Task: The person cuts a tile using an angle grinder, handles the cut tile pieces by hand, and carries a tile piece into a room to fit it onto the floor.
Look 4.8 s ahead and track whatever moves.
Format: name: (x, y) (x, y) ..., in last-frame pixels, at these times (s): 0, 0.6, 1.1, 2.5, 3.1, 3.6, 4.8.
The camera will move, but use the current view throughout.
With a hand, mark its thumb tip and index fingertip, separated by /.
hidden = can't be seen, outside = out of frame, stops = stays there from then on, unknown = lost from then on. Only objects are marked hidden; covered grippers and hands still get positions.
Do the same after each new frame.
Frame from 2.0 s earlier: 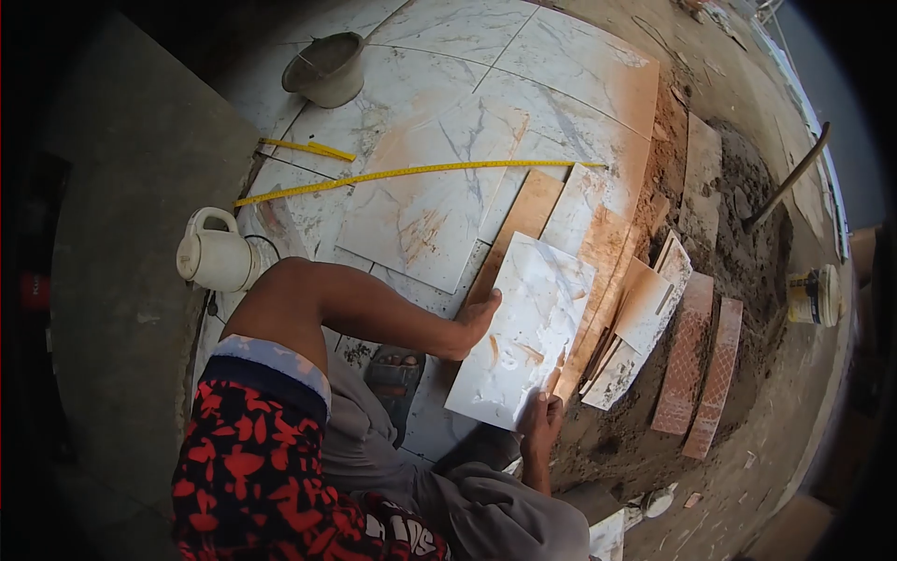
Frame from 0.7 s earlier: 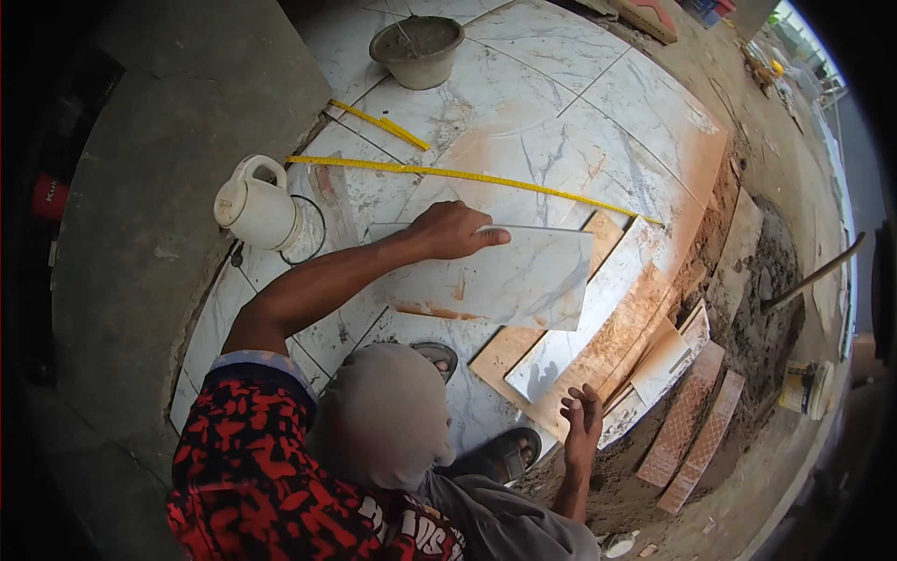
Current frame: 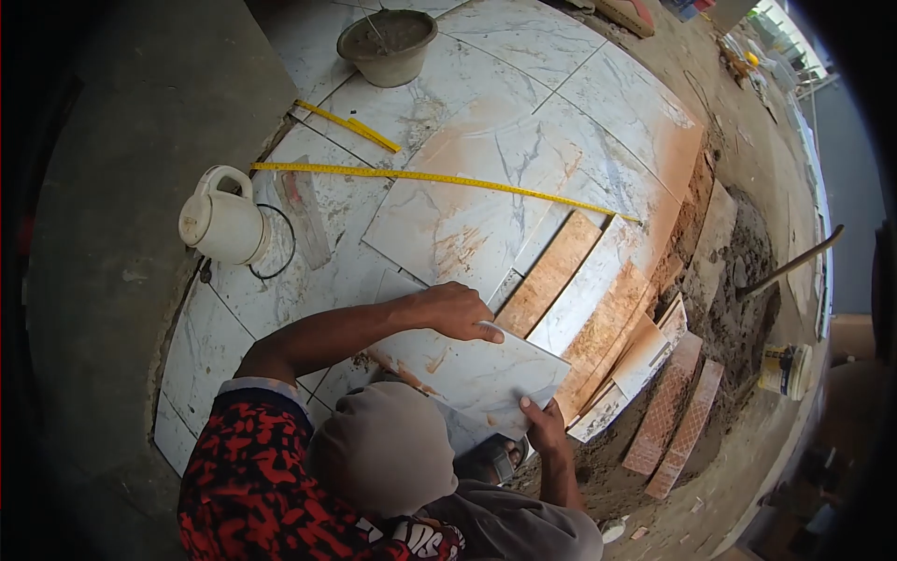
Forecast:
white marble-pattern tile piece with orange smears: (474, 373) (561, 350) (641, 386) hidden hidden hidden hidden
long yellow measuring tape: (446, 180) (446, 180) (476, 174) hidden outside outside hidden
left hand: (500, 342)/(472, 329) (505, 224)/(503, 210) (492, 175)/(483, 168) unknown
right hand: (525, 397)/(519, 383) (610, 415)/(605, 398) (661, 450)/(654, 439) unknown

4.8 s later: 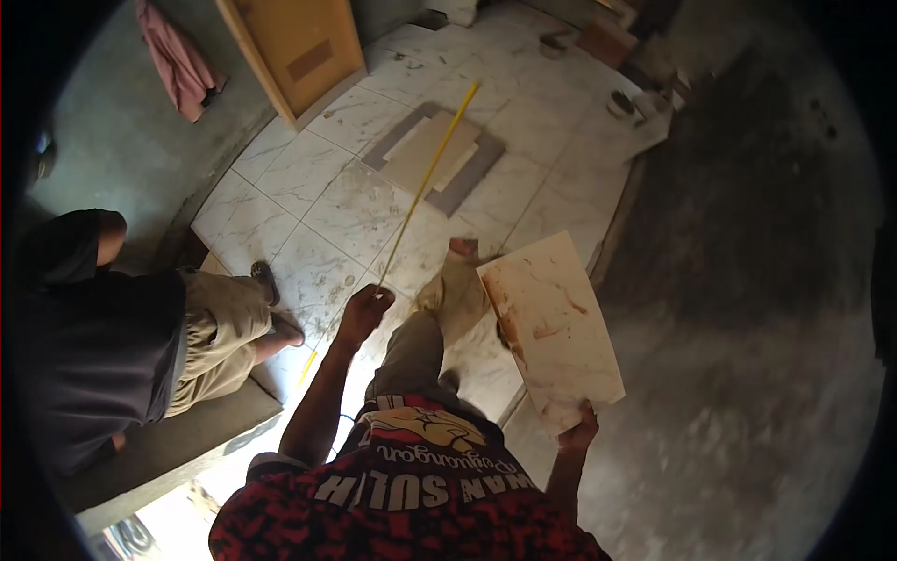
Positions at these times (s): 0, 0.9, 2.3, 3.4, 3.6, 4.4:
white marble-pattern tile piece with orange smears: (552, 330) (595, 98) (596, 32) outside outside outside
long yellow measuring tape: (402, 231) (534, 42) outside outside outside outside
left hand: (391, 296)/(391, 299) (539, 60)/(533, 64) (576, 13)/(566, 14) outside outside outside
right hand: (584, 403)/(586, 383) (638, 124)/(636, 132) (627, 50)/(625, 50) (589, 6)/(584, 10) outside/(584, 2) outside

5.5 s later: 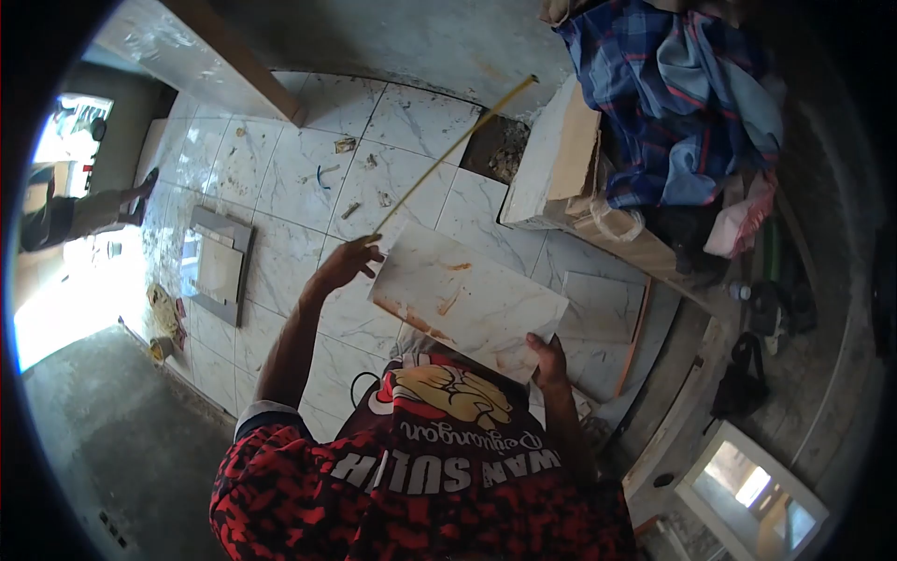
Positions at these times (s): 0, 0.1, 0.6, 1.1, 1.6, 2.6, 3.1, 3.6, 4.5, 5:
white marble-pattern tile piece with orange smears: (468, 300) (475, 297) (476, 233) (530, 286) (565, 257) (548, 224) (547, 200) (544, 202) (540, 198) (576, 216)
long yellow measuring tape: (409, 194) (383, 188) (340, 281) (364, 231) (435, 152) (417, 199) (426, 213) (431, 212) (429, 214) (434, 209)
left hand: (376, 254)/(380, 242) (355, 252)/(355, 239) (351, 327)/(352, 333) (362, 260)/(361, 263) (428, 177)/(423, 182) (438, 164)/(435, 160) (443, 181)/(439, 183) (448, 181)/(447, 185) stops
right hand: (530, 335)/(526, 319) (524, 334)/(519, 317) (475, 253)/(476, 251) (542, 302)/(548, 298) (565, 269)/(571, 265) (539, 239)/(546, 235) (540, 200)/(542, 195) (538, 203)/(537, 200) (526, 199)/(531, 195) (581, 231)/(585, 226)

